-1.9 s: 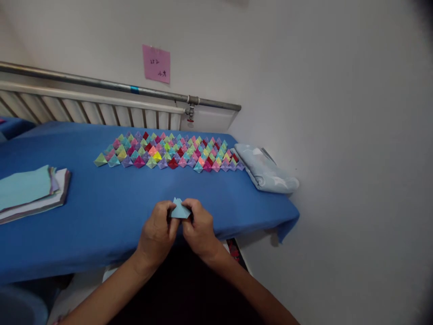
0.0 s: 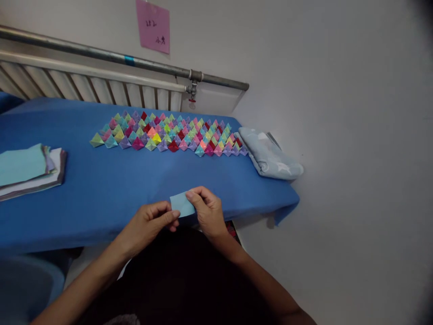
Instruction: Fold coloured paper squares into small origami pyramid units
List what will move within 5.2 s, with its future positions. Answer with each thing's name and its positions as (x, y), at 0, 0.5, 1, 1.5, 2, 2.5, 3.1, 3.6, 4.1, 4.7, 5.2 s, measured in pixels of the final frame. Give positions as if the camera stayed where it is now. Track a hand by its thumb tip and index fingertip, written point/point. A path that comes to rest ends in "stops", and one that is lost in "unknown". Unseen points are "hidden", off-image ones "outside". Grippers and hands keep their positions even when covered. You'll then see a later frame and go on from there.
light blue origami paper: (182, 204) (180, 203) (177, 201) (174, 164) stops
left hand: (182, 211)/(176, 224) (183, 211)/(176, 223) (175, 194)/(171, 202) (171, 164)/(169, 164) (169, 159)/(167, 162) (169, 159)/(175, 162) (169, 162)/(173, 163) (170, 162)/(172, 162) (171, 160)/(172, 165) (169, 158)/(170, 162) (169, 158)/(169, 162)
right hand: (189, 192)/(188, 201) (184, 195)/(185, 203) (180, 198)/(179, 195) (178, 165)/(178, 157) (176, 161)/(173, 156) (177, 160)/(173, 160) (178, 164)/(173, 162) (177, 162)/(174, 162) (178, 164)/(175, 165) (176, 160)/(177, 165) (176, 159)/(177, 162)

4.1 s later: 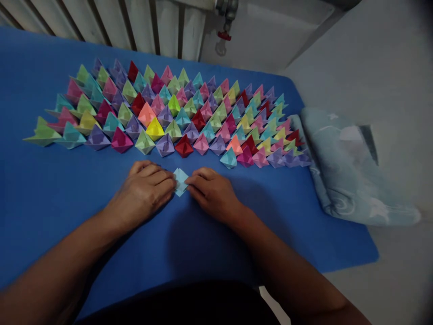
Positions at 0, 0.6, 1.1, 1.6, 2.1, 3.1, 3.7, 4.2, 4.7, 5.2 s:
light blue origami paper: (180, 182) (179, 183) (179, 182) (179, 184) (179, 182) (179, 182) (168, 195) (166, 171) (175, 177) (177, 181)
left hand: (175, 186)/(177, 189) (172, 179)/(174, 180) (173, 176)/(173, 177) (171, 177)/(180, 172) (166, 176)/(177, 172) (167, 186)/(174, 179) (165, 193)/(171, 180) (165, 180)/(152, 179) (170, 180)/(163, 169) (165, 179)/(172, 180)
right hand: (188, 186)/(183, 184) (185, 179)/(187, 182) (185, 175)/(187, 178) (185, 175)/(190, 176) (190, 175)/(194, 173) (188, 176)/(189, 173) (180, 182)/(180, 178) (176, 180)/(182, 172) (177, 182)/(182, 189) (186, 181)/(179, 180)

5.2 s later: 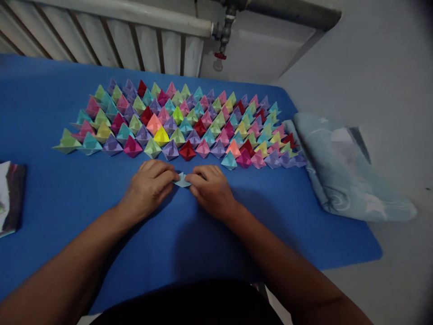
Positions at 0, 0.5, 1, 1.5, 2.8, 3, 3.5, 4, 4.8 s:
left hand: (172, 179)/(178, 181) (179, 191)/(183, 188) (179, 189)/(180, 190) (182, 188)/(181, 188) (181, 185)/(185, 182) (180, 184)/(183, 177) (179, 182)/(183, 176) (181, 181)/(185, 177) (179, 183)/(185, 182)
right hand: (190, 181)/(184, 181) (191, 191)/(189, 190) (191, 189)/(191, 191) (191, 186)/(193, 192) (189, 185)/(192, 190) (190, 183)/(193, 189) (190, 182)/(193, 187) (190, 182)/(193, 184) (195, 184)/(196, 185)

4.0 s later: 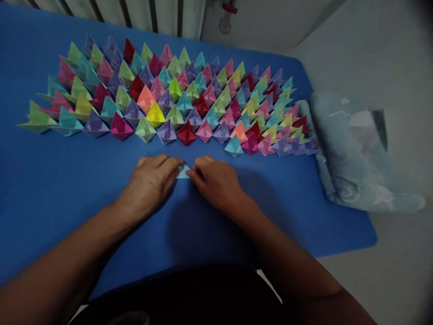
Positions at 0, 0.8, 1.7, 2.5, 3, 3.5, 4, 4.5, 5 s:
left hand: (179, 169)/(183, 164) (177, 170)/(184, 170) (176, 175)/(187, 176) (174, 182)/(182, 180) (180, 174)/(185, 170) (182, 173)/(184, 168) (182, 177)/(188, 162) (184, 178)/(188, 161) (179, 174)/(182, 159)
right hand: (189, 169)/(193, 172) (195, 172)/(196, 173) (196, 173)/(195, 175) (198, 173)/(197, 176) (197, 172)/(195, 174) (191, 172)/(188, 168) (193, 173)/(185, 170) (188, 174)/(186, 161) (186, 170)/(181, 160)

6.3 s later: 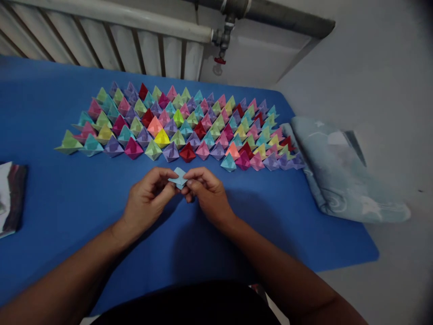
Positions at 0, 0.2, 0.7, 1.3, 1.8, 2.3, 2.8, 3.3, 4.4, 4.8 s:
light blue origami paper: (179, 178) (179, 178) (179, 179) (179, 182) (182, 190) (184, 189) (179, 186) (182, 183) (176, 197) (177, 200)
left hand: (177, 183)/(176, 178) (179, 185)/(177, 178) (179, 183)/(178, 180) (184, 188)/(179, 193) (186, 196)/(182, 204) (188, 196)/(181, 205) (187, 194)/(181, 201) (185, 193)/(176, 202) (174, 198)/(166, 206) (170, 197)/(174, 198)
right hand: (187, 181)/(184, 177) (188, 181)/(185, 178) (184, 182)/(186, 183) (183, 180)/(185, 175) (183, 180)/(184, 189) (183, 181)/(185, 188) (180, 184)/(182, 184) (179, 185)/(185, 183) (182, 196)/(174, 197) (184, 200)/(176, 199)

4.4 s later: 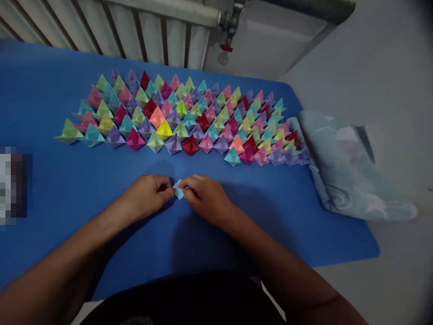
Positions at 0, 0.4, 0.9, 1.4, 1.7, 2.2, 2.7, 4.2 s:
left hand: (177, 191)/(168, 199) (173, 190)/(176, 191) (175, 195)/(179, 193) (176, 193)/(177, 192) (176, 192)/(177, 191) (174, 189)/(171, 194) stops
right hand: (185, 189)/(176, 190) (186, 193)/(178, 192) (184, 195)/(178, 192) (184, 193)/(181, 192) (183, 196)/(181, 193) (184, 189)/(185, 192) (185, 190)/(187, 193) (187, 189)/(188, 196)

